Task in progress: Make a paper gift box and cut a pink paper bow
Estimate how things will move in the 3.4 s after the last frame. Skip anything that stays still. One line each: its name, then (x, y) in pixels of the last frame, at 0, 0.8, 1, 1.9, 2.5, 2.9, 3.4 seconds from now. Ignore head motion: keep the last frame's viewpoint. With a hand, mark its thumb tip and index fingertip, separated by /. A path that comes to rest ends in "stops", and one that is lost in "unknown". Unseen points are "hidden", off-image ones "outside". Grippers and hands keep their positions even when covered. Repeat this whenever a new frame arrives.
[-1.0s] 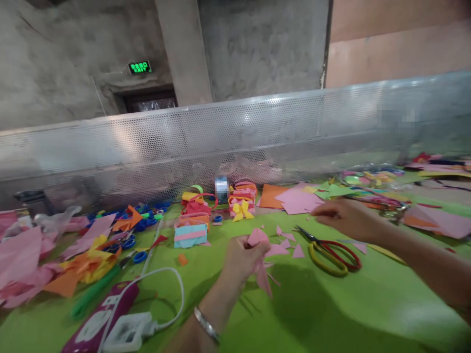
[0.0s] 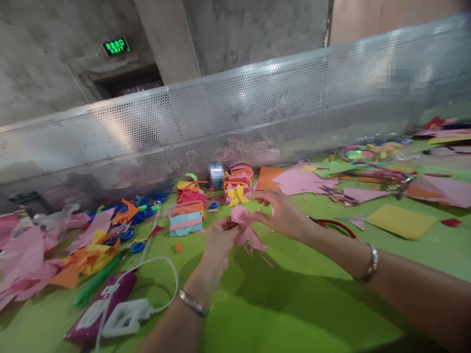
pink paper bow: (245, 227) (236, 223) (235, 223) (253, 232) (252, 233) (246, 224) (245, 224)
pink petal-shaped paper cutout: hidden (258, 210) (270, 202) hidden hidden hidden hidden
left hand: (249, 226)/(244, 221) (237, 221)/(234, 221) (234, 220)/(232, 221) (250, 225)/(250, 223) (257, 234)/(253, 230) (257, 236)/(253, 224) (250, 222)/(247, 221)
right hand: (250, 214)/(248, 200) (262, 203)/(265, 208) (272, 197)/(274, 199) (259, 225)/(248, 210) (253, 227)/(247, 207) (258, 230)/(244, 215) (256, 226)/(247, 210)

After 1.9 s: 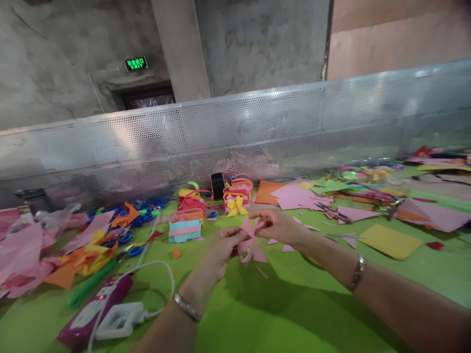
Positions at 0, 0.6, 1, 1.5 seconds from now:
pink paper bow: (251, 241) (250, 243) (245, 233) (244, 233)
left hand: (248, 235)/(249, 233) (255, 244)/(251, 240) (255, 245)/(251, 234) (249, 231)/(246, 231)

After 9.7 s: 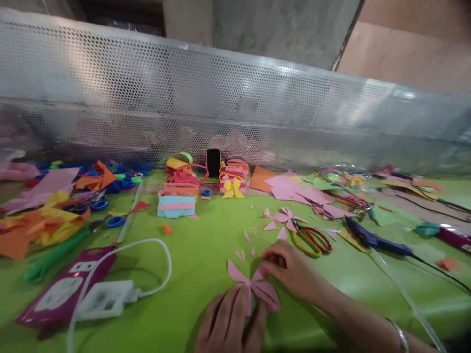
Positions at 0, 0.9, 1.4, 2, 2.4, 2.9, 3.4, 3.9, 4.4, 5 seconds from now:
pink paper bow: (252, 283) (254, 284) (254, 283) (251, 281) (253, 283) (250, 283) (241, 286) (234, 295) (232, 295) (237, 296)
right hand: (266, 262)/(262, 262) (263, 275)/(253, 284) (259, 278)/(252, 287) (260, 282)/(254, 289) (271, 273)/(250, 269) (271, 286)/(257, 250) (271, 297)/(258, 266) (271, 297)/(265, 262) (273, 295)/(265, 262) (275, 294)/(277, 253)

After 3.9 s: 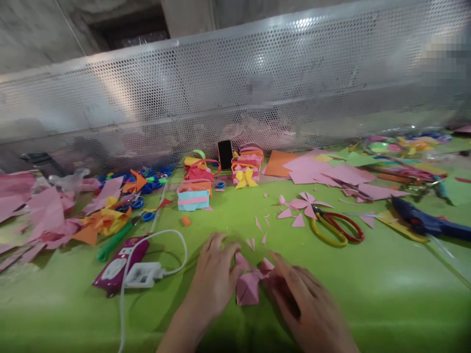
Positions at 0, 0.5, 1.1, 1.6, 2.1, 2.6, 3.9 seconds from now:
pink paper bow: (251, 278) (253, 276) (257, 277) (258, 276) (260, 279) (255, 283) (258, 277)
left hand: (238, 264)/(241, 252) (244, 261)/(241, 248) (250, 268)/(258, 271) (252, 268)/(262, 272) (256, 270)/(264, 272) (256, 271)/(261, 286) (247, 279)/(255, 275)
right hand: (274, 285)/(268, 252) (275, 283)/(268, 251) (277, 283)/(277, 243) (278, 279)/(276, 244) (283, 288)/(273, 255) (272, 287)/(263, 254) (277, 278)/(262, 252)

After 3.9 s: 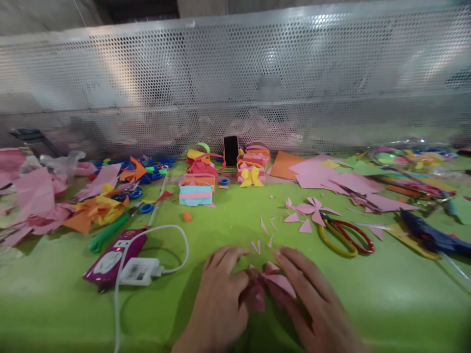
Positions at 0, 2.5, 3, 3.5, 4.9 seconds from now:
pink paper bow: (265, 282) (276, 290) stops
dark blue hot glue gun: (432, 236) hidden (359, 290) (336, 292) (325, 294)
yellow paper sheet: (412, 240) hidden (436, 263) stops
left hand: (252, 283)/(260, 280) (281, 337)/(273, 292) outside/(276, 295) outside/(275, 295) outside/(279, 297)

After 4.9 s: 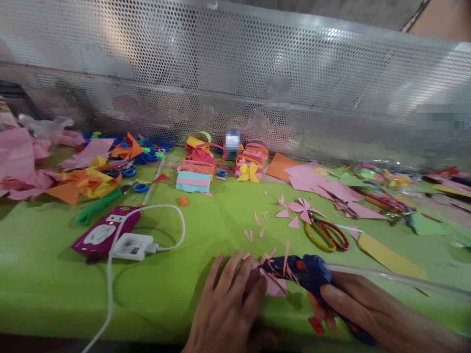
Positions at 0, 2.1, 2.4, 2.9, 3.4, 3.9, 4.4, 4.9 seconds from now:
pink paper bow: (266, 277) (266, 277) (266, 277) (262, 274) (261, 269) (263, 275) (266, 283) (268, 282)
dark blue hot glue gun: (309, 275) (445, 237) (454, 252) stops
left hand: (271, 335)/(266, 278) (268, 326)/(261, 274) (275, 329)/(267, 279) (271, 328)/(267, 284) (272, 328)/(271, 289) (270, 323)/(269, 290) (270, 328)/(273, 299) (272, 325)/(278, 294)
right hand: (316, 288)/(319, 313) (449, 229)/(440, 223) (322, 262)/(335, 275) (288, 297)/(286, 298) (295, 333)/(275, 292) (292, 321)/(275, 296) (290, 320)/(275, 290) (289, 322)/(276, 292)

